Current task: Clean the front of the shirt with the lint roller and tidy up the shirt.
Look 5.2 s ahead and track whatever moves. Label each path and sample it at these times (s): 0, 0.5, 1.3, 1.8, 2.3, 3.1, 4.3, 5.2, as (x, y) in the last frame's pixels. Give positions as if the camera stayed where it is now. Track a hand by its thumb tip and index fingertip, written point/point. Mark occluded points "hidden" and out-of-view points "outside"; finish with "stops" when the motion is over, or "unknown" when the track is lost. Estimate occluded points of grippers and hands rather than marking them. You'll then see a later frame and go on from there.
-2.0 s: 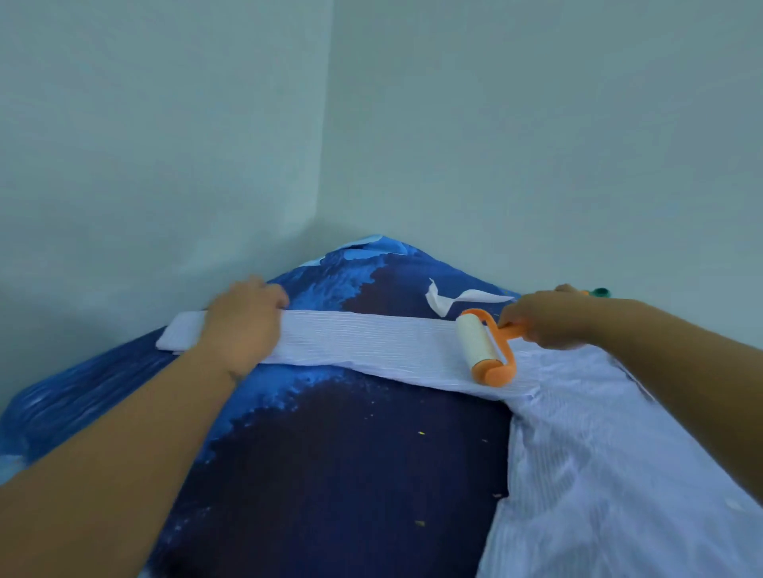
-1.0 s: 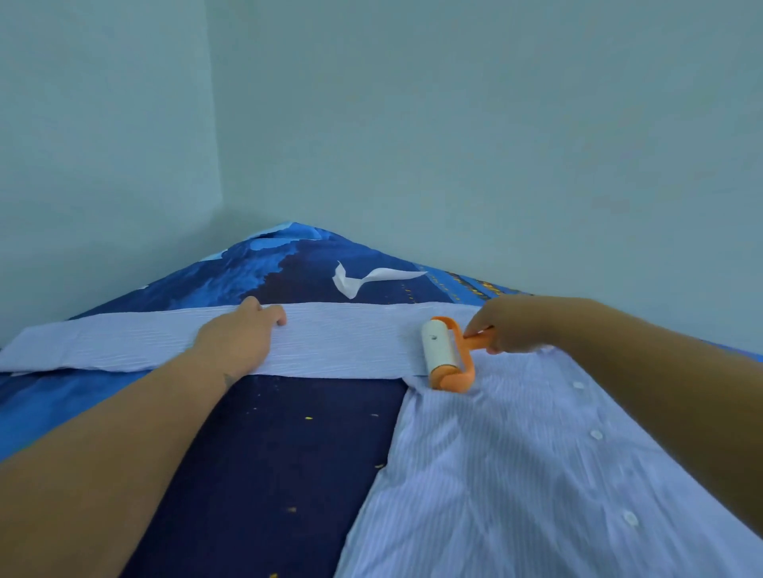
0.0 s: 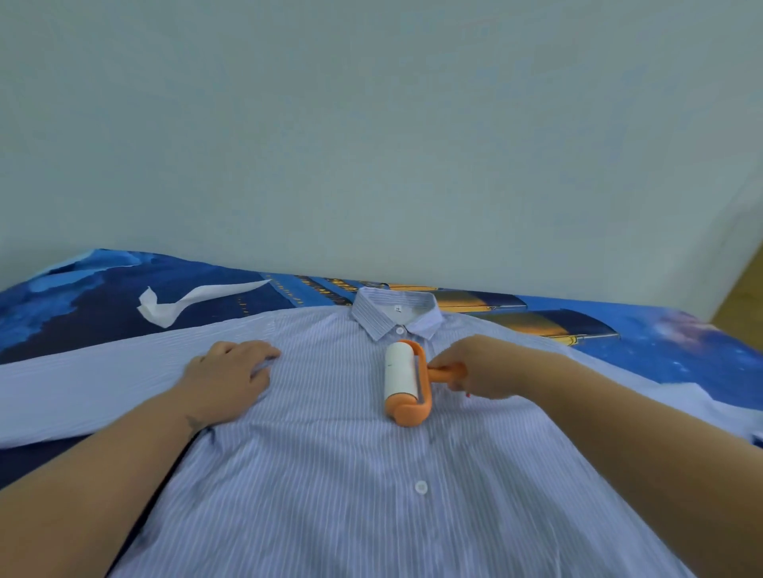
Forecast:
orange lint roller: (422, 378) (410, 357) (373, 352) (523, 344) (595, 382) (586, 437) (564, 412) (561, 411)
light blue striped shirt: (420, 495) (420, 495) (420, 495) (420, 495) (420, 495) (420, 495) (527, 443) (423, 510)
left hand: (268, 366)/(280, 347) (305, 333)/(318, 320) (291, 314)/(292, 322) (439, 338)/(440, 324) (484, 371)/(482, 351) (654, 364)/(658, 369) (749, 466)/(755, 468) (469, 375)/(476, 362)
right hand: (450, 378)/(440, 385) (434, 351)/(420, 349) (392, 351)/(387, 351) (560, 346)/(533, 339) (639, 387)/(607, 383) (597, 417)/(593, 412) outside (582, 416)/(580, 398)

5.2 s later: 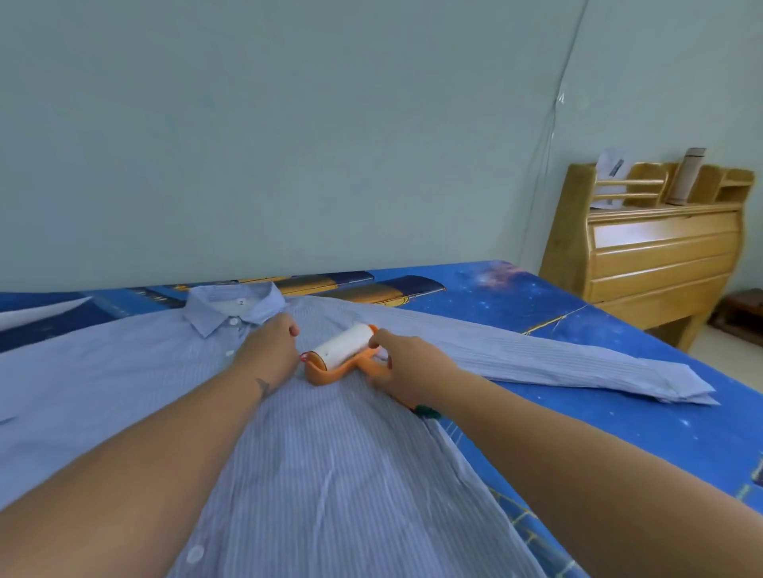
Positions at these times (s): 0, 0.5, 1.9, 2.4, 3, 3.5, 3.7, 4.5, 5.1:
orange lint roller: (355, 359) (401, 376) (325, 417) (459, 405) (364, 310) (436, 288) (447, 291) stops
light blue striped shirt: (262, 483) (262, 483) (262, 483) (262, 483) (262, 483) (262, 483) (262, 483) (235, 424) (245, 431)
left hand: (285, 347)/(294, 334) (294, 361)/(295, 359) (169, 420)/(188, 404) (108, 458)/(136, 444) (324, 318)/(323, 306) (393, 300)/(404, 294) (398, 306)/(409, 302) (148, 324)/(161, 321) (100, 326)/(115, 328)
right hand: (363, 359)/(371, 344) (430, 388)/(407, 373) (362, 417)/(317, 415) (473, 409)/(452, 398) (396, 315)/(381, 309) (458, 297)/(445, 290) (469, 299)/(455, 293) (331, 302)/(324, 296) (341, 300)/(330, 303)

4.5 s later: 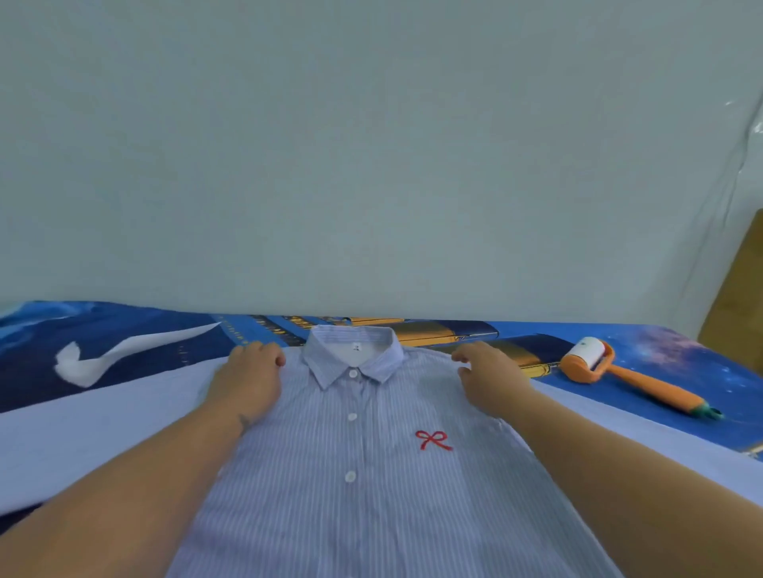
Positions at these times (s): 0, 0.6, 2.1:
light blue striped shirt: (352, 512) (353, 515) outside
left hand: (270, 365)/(280, 362) (224, 358)/(238, 362) outside
right hand: (461, 365)/(450, 355) (467, 361)/(452, 362) outside

